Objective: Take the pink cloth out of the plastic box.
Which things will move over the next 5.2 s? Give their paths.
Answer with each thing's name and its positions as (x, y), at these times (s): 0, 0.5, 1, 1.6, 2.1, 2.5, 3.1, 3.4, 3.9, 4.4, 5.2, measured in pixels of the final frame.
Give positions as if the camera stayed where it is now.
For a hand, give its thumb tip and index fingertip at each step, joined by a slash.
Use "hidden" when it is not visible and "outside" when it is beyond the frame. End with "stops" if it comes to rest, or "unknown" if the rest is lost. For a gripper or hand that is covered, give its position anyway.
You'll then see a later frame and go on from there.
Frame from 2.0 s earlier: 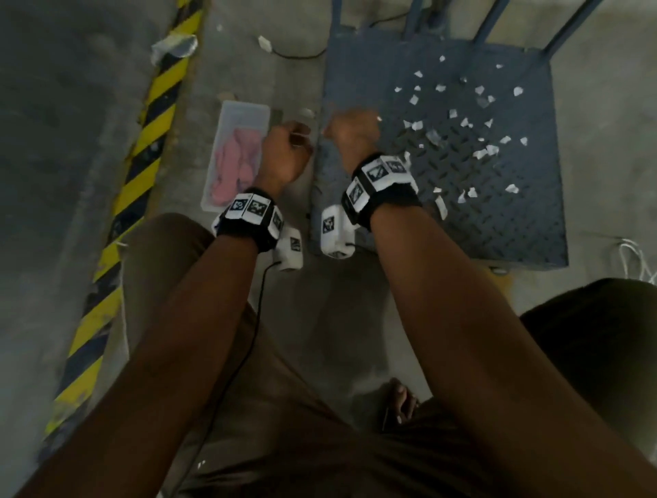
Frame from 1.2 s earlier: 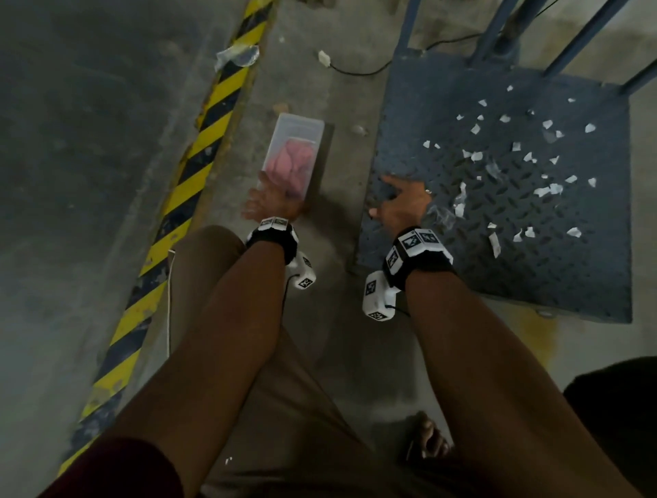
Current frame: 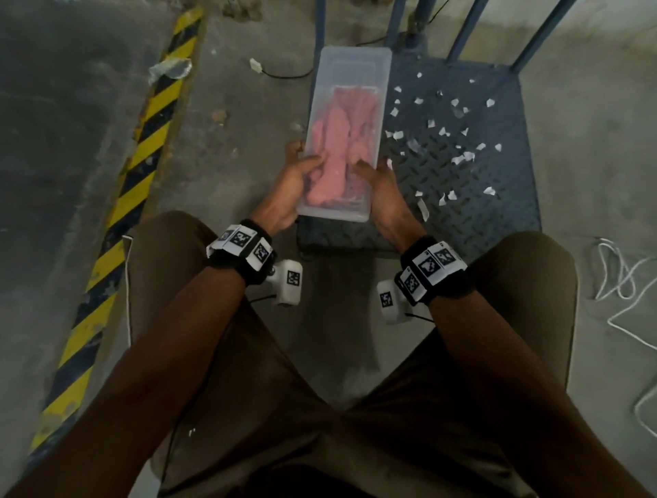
clear plastic box: (344, 136) (354, 112) (336, 124) (324, 139) (329, 135) (323, 135) (316, 134) (327, 135) (281, 114) (306, 138) (255, 180)
clear plastic lid: (345, 131) (356, 108) (357, 122) (342, 140) (349, 133) (343, 134) (353, 141) (356, 136) (391, 109) (314, 176) (226, 184)
pink cloth: (342, 144) (350, 123) (344, 138) (323, 145) (328, 138) (322, 140) (320, 140) (329, 146) (289, 118) (306, 141) (258, 188)
left hand: (331, 163)/(318, 159) (319, 132)/(336, 139) (336, 145)/(352, 150) (325, 145)/(329, 145) (331, 144)/(336, 140) (326, 144)/(330, 138) (311, 140)/(321, 137) (329, 149)/(324, 136) (280, 143)/(286, 123) (283, 172)/(291, 149) (240, 196)/(235, 184)
right hand: (351, 165)/(346, 161) (367, 139)/(378, 121) (359, 151)/(372, 132) (326, 176)/(326, 153) (339, 179)/(335, 153) (334, 183)/(330, 156) (359, 170)/(344, 157) (360, 176)/(345, 160) (405, 148)/(382, 140) (345, 172)/(314, 163) (306, 193)/(316, 168)

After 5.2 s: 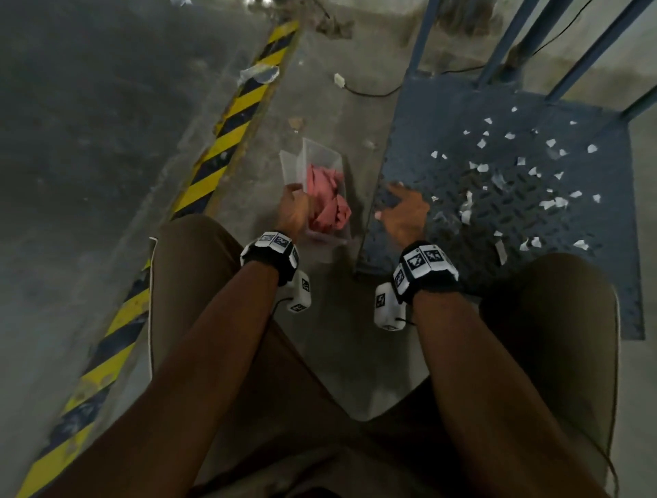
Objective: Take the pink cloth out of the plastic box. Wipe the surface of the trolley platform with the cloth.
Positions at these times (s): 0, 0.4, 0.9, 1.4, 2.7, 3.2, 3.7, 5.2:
clear plastic box: (324, 190) (308, 199) (312, 199) (296, 202) (306, 201) stops
clear plastic lid: (298, 190) (293, 214) (300, 206) stops
pink cloth: (326, 199) (311, 199) (314, 199) (301, 198) (350, 153) (422, 188) (445, 175) (379, 235)
left hand: (307, 203)/(303, 191) (306, 202)/(290, 209) (311, 214)/(299, 217) (297, 213)/(290, 211) (349, 159)/(358, 153) (429, 183)/(427, 168) (417, 185)/(417, 156) (363, 203)/(379, 195)
right hand: (376, 212)/(390, 188) (370, 202)/(385, 183) (329, 221)/(327, 222) (312, 234)/(314, 223) (357, 183)/(374, 129) (442, 174)/(426, 178) (465, 153)/(456, 147) (373, 228)/(378, 200)

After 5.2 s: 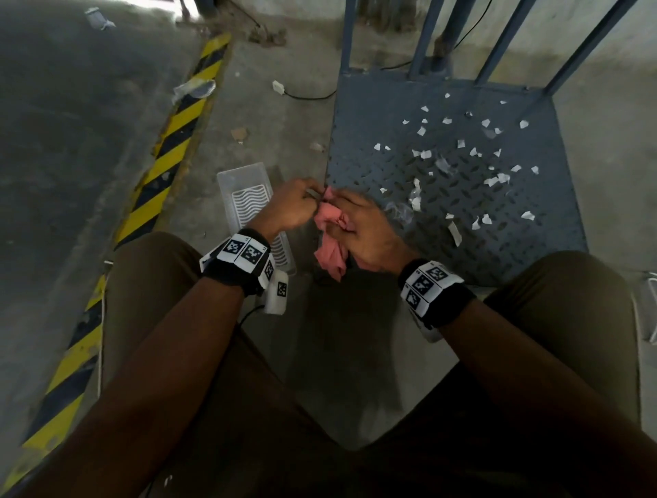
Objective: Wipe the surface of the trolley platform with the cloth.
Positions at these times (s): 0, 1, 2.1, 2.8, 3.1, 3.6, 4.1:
pink cloth: (332, 234) (338, 232) (377, 208) (367, 217) (352, 220) (373, 211) (373, 204)
left hand: (311, 204)/(326, 194) (338, 211)/(336, 186) (332, 222)/(332, 188) (333, 248)/(337, 186) (337, 246)/(338, 196) (347, 241)/(345, 199) (331, 229)/(332, 181)
right hand: (323, 228)/(325, 199) (327, 247)/(339, 204) (372, 217)/(379, 192) (361, 226)/(370, 194) (349, 234)/(350, 209) (370, 219)/(374, 199) (367, 209)/(374, 192)

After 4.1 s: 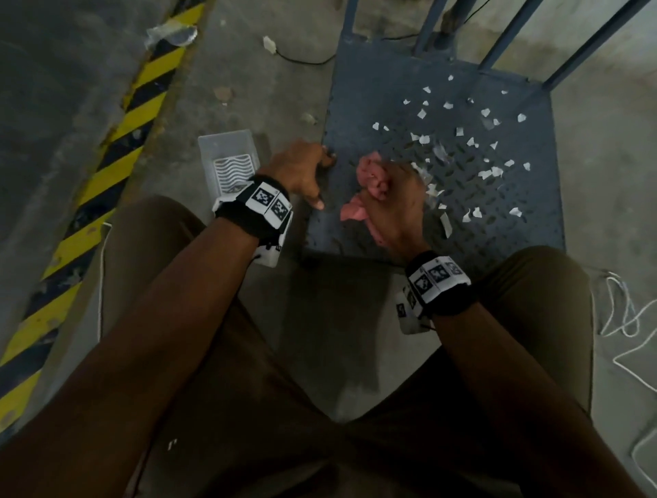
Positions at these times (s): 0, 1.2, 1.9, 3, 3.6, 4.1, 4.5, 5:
pink cloth: (370, 188) (357, 161) (342, 144) (341, 120) (356, 103) (351, 78) (376, 69) (388, 60)
left hand: (323, 211)/(327, 159) (315, 179)/(329, 132) (344, 178)/(330, 143) (327, 163)/(324, 120) (341, 117)/(336, 95) (333, 119)/(337, 94) (331, 137)/(341, 85) (336, 111)/(343, 76)
right hand: (363, 193)/(372, 175) (353, 157)/(362, 152) (338, 154)/(337, 137) (330, 117)/(337, 113) (350, 94)/(351, 96) (345, 73)/(347, 81) (367, 61)/(375, 63) (377, 49)/(390, 47)

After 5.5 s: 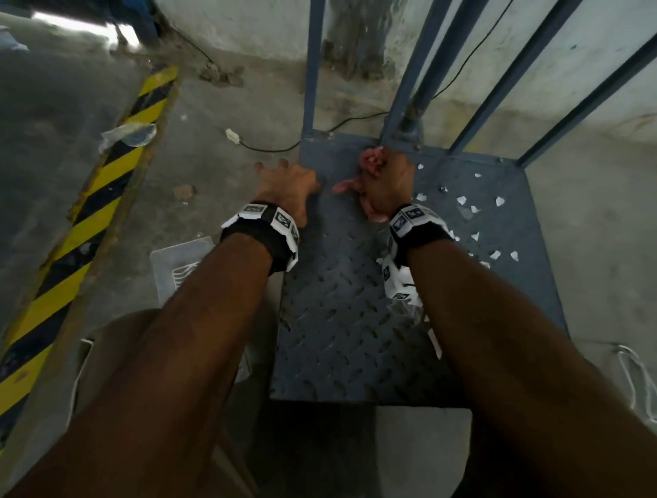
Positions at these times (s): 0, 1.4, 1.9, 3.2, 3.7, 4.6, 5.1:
pink cloth: (371, 175) (350, 276) (342, 306) (432, 333) (425, 333) (353, 334) (357, 305)
left hand: (298, 225)/(310, 192) (328, 303)/(323, 240) (331, 317)/(326, 285) (347, 344)/(360, 276) (346, 344)/(357, 272) (338, 320)/(349, 255) (330, 321)/(331, 265)
right hand: (360, 167)/(371, 166) (346, 283)/(350, 266) (331, 312)/(338, 297) (409, 350)/(422, 325) (394, 357)/(417, 328) (350, 350)/(350, 322) (352, 315)/(356, 297)

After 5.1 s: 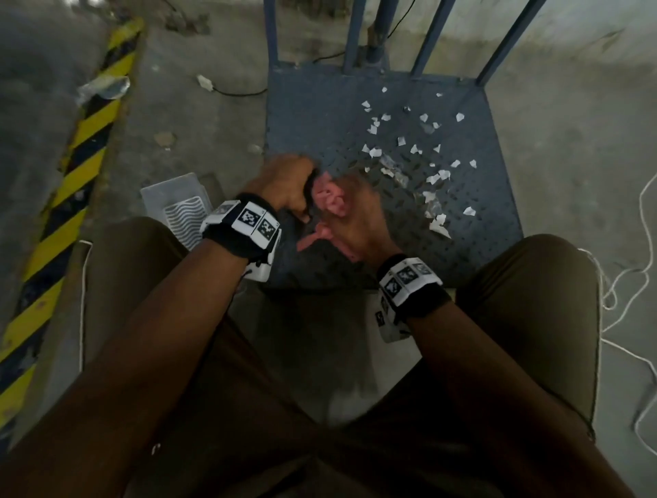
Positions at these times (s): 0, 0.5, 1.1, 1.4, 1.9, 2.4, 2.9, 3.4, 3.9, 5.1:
pink cloth: (328, 205) (339, 179) (332, 153) (358, 149) (337, 136) (355, 144) (360, 115) (372, 83) (346, 106) (361, 129)
left hand: (307, 225)/(305, 180) (308, 192)/(314, 151) (315, 177)/(310, 149) (303, 192)/(311, 136) (303, 166)/(305, 148) (313, 156)/(317, 142) (406, 8)/(380, 16) (376, 48)/(376, 60) (322, 118)/(320, 109) (333, 174)/(332, 148)
right hand: (324, 214)/(327, 199) (336, 185)/(336, 177) (330, 148)/(332, 150) (349, 147)/(355, 149) (328, 119)/(338, 123) (352, 126)/(357, 142) (366, 102)/(365, 110) (376, 59)/(377, 62) (341, 84)/(342, 87) (360, 116)/(363, 120)

